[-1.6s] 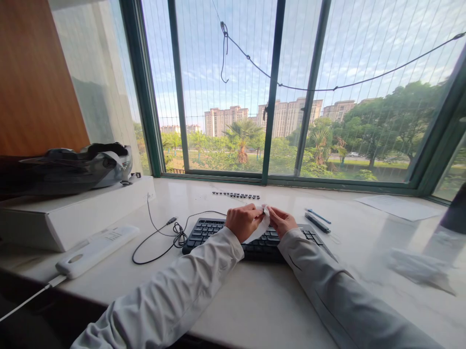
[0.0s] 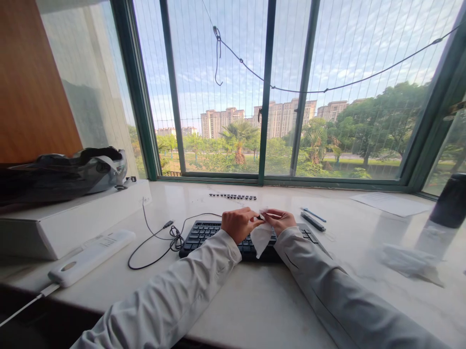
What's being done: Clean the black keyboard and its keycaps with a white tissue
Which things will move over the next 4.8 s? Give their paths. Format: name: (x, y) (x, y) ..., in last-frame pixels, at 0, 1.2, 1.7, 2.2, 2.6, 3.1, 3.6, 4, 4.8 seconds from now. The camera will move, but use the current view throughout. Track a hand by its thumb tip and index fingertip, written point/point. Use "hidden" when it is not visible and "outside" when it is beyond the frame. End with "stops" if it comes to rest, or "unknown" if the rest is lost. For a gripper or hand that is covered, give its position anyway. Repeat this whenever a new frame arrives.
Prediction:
left hand: (264, 221)/(259, 217) (262, 222)/(265, 208) (262, 220)/(263, 205) (261, 218)/(259, 207) (263, 221)/(260, 215) (262, 220)/(263, 214) stops

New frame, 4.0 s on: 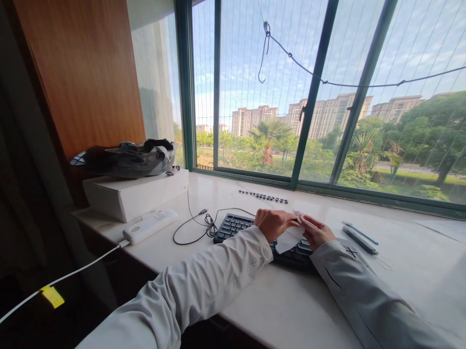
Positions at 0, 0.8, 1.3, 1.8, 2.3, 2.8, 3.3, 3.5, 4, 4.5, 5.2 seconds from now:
white tissue: (290, 238) (300, 241) (294, 241) (294, 242) (303, 236) (302, 239) (301, 242) (301, 242) (300, 240) (297, 241) (296, 241)
black keycap: hidden hidden hidden hidden hidden hidden hidden (293, 216) (266, 213) (260, 226) (261, 226)
left hand: (300, 224)/(298, 217) (302, 227)/(301, 219) (297, 223)/(293, 218) (296, 225)/(293, 221) (296, 219)/(291, 219) (293, 217)/(297, 217) (294, 217)/(297, 209) (296, 222)/(297, 210) (268, 215)/(270, 212) (260, 230)/(263, 225) (259, 228)/(262, 225)
right hand: (297, 217)/(298, 215) (302, 215)/(304, 214) (295, 221)/(295, 215) (296, 222)/(298, 217) (302, 216)/(306, 214) (298, 222)/(295, 219) (295, 219)/(292, 220) (295, 220)/(293, 220) (292, 220)/(290, 223) stops

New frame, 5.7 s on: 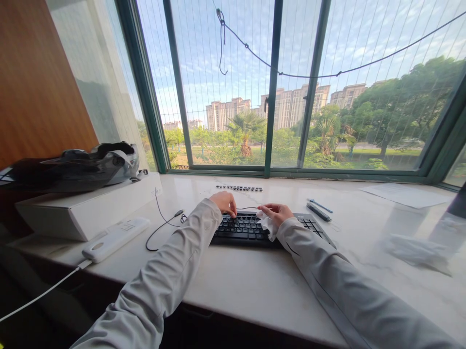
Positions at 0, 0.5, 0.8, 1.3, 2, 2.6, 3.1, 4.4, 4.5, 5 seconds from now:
left hand: (235, 218)/(237, 214) (235, 219)/(236, 215) (235, 219)/(236, 215) (235, 221)/(236, 216) (238, 211)/(236, 208) (234, 190)/(232, 191) (236, 190)/(234, 190) (277, 205)/(270, 208) (276, 204)/(269, 206) (273, 203)/(271, 199)
right hand: (258, 207)/(258, 209) (258, 208)/(258, 210) (258, 209)/(258, 211) (257, 209)/(258, 211) (258, 208)/(257, 209) (258, 207)/(256, 208) (258, 207)/(257, 208) (278, 192)/(274, 189) (275, 193)/(274, 190) (272, 198)/(272, 191)

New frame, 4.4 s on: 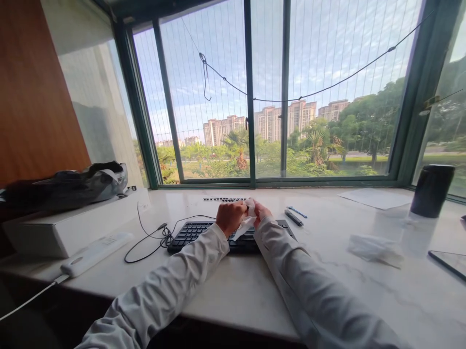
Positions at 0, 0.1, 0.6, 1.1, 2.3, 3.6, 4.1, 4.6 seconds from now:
left hand: (248, 212)/(244, 215) (247, 211)/(243, 214) (245, 210)/(244, 207) (246, 210)/(245, 205) (242, 207)/(244, 192) (241, 213)/(247, 197) (243, 213)/(245, 198) (241, 212)/(241, 196)

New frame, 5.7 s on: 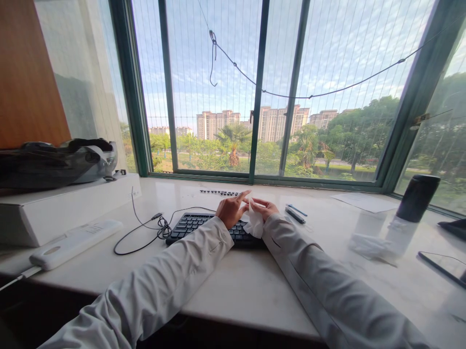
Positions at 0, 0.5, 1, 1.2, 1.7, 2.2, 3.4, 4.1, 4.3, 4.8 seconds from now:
right hand: (250, 203)/(249, 199) (257, 195)/(257, 196) unknown

